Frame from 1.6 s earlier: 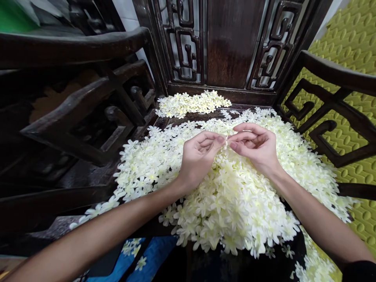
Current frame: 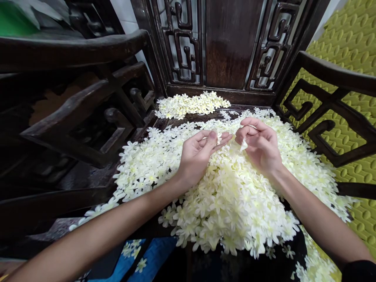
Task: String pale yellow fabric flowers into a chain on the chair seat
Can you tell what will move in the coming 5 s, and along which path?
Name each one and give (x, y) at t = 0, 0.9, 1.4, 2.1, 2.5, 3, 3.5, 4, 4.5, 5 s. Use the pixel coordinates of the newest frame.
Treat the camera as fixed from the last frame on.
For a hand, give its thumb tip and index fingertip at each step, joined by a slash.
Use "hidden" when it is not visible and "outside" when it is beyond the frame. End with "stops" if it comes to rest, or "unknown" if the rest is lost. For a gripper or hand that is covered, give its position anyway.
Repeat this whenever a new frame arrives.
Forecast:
right hand: (242, 140)/(241, 124) (226, 150)/(232, 128) (226, 150)/(232, 129) (227, 148)/(232, 128) (233, 147)/(236, 127) (226, 150)/(231, 129) stops

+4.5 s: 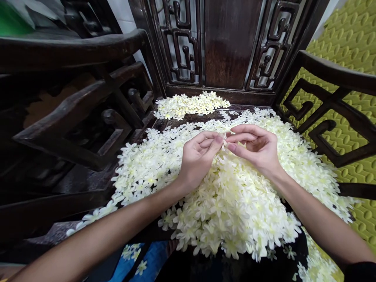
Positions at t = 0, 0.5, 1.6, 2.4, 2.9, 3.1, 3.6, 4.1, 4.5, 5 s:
small stack of pale yellow fabric flowers: (224, 142) (225, 142) (224, 146) (226, 145) (227, 140) (226, 139) (226, 142) (227, 135) (230, 142) (232, 142)
left hand: (224, 137)/(223, 139) (225, 138)/(224, 139) (225, 143)/(222, 145) (225, 139)/(225, 144) (216, 137)/(217, 139) (215, 138)/(215, 142) (217, 141)/(218, 143) (213, 136)/(213, 137) (221, 145)/(221, 146) (222, 151)/(224, 149)
right hand: (227, 151)/(232, 131) (227, 153)/(232, 132) (226, 152)/(231, 134) (229, 153)/(236, 137) (232, 147)/(236, 134) (230, 147)/(234, 134) (232, 146)/(234, 133) (232, 144)/(233, 130) (233, 142)/(232, 129) (234, 141)/(233, 127)

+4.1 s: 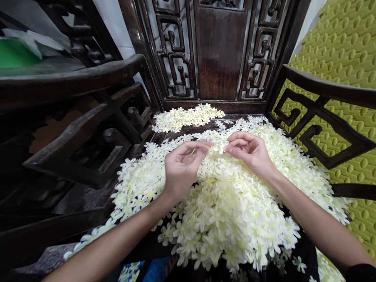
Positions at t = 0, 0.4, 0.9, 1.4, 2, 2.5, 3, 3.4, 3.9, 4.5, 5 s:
small stack of pale yellow fabric flowers: (222, 146) (224, 152) (226, 153) (222, 153) (220, 153) (220, 153) (223, 155) (224, 155) (215, 151) (218, 155) (218, 155)
left hand: (209, 148)/(209, 149) (216, 156)/(216, 157) (218, 162)/(219, 160) (216, 158)/(217, 157) (217, 156)/(217, 155) (217, 156)/(217, 157) (217, 156)/(217, 157) (219, 159)/(219, 158) (214, 150)/(213, 150) (219, 156)/(216, 152) (217, 156)/(216, 152)
right hand: (227, 155)/(227, 141) (227, 153)/(225, 140) (227, 152)/(226, 139) (226, 158)/(231, 141) (224, 160)/(225, 140) (223, 156)/(226, 142) (225, 159)/(225, 143) (226, 154)/(227, 143) (221, 165)/(223, 144) (219, 165)/(224, 146) (220, 161)/(222, 146)

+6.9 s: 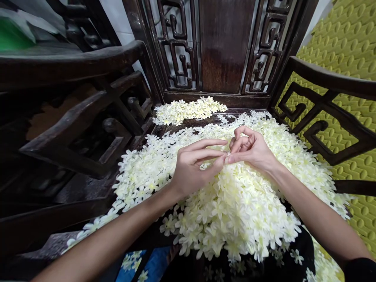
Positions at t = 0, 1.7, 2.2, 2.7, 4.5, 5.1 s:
small stack of pale yellow fabric flowers: hidden hidden hidden (230, 98) (233, 157) (228, 152)
left hand: (226, 160)/(232, 155) (203, 144)/(209, 138) (208, 154)/(218, 151) (209, 152)/(216, 148) (231, 158)/(239, 154) (229, 155)/(231, 143)
right hand: (230, 165)/(236, 141) (247, 99)/(249, 113) unknown

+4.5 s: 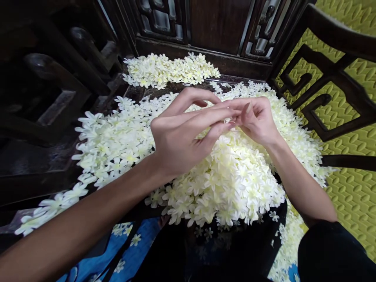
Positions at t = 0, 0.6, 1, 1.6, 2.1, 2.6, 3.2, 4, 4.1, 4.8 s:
small stack of pale yellow fabric flowers: (234, 121) (226, 118) (216, 107) (211, 106) (210, 107) (213, 106) (214, 108) (225, 102) (219, 104) (214, 107)
left hand: (231, 123)/(242, 117) (226, 123)/(231, 106) (218, 118)/(215, 104) (210, 102)/(209, 100) (208, 102)/(210, 102) (210, 102)/(210, 104) (212, 103)/(213, 106) (199, 93)/(204, 98) (210, 98)/(209, 98) (211, 102)/(212, 104)

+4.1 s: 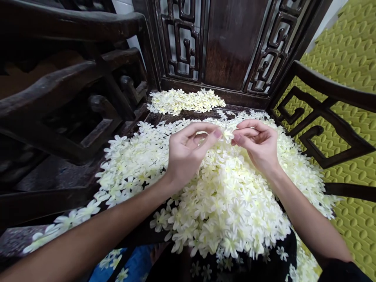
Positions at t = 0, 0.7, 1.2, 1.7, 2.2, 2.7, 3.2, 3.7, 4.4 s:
small stack of pale yellow fabric flowers: (227, 136) (223, 137) (224, 138) (227, 135) (230, 135) (226, 137) (227, 138) (237, 139) (225, 137)
left hand: (221, 131)/(220, 131) (221, 134)/(222, 135) (222, 136)/(221, 136) (220, 135)/(221, 133) (214, 132)/(216, 133) (223, 137)/(225, 136) (220, 135)/(221, 135) (219, 134)/(220, 135) (222, 136)/(223, 138)
right hand: (233, 138)/(238, 127) (228, 144)/(232, 128) (228, 146)/(234, 129) (233, 140)/(242, 127) (234, 139)/(243, 127) (229, 144)/(239, 130) (230, 142)/(240, 129) (237, 137)/(242, 128) (232, 143)/(239, 128)

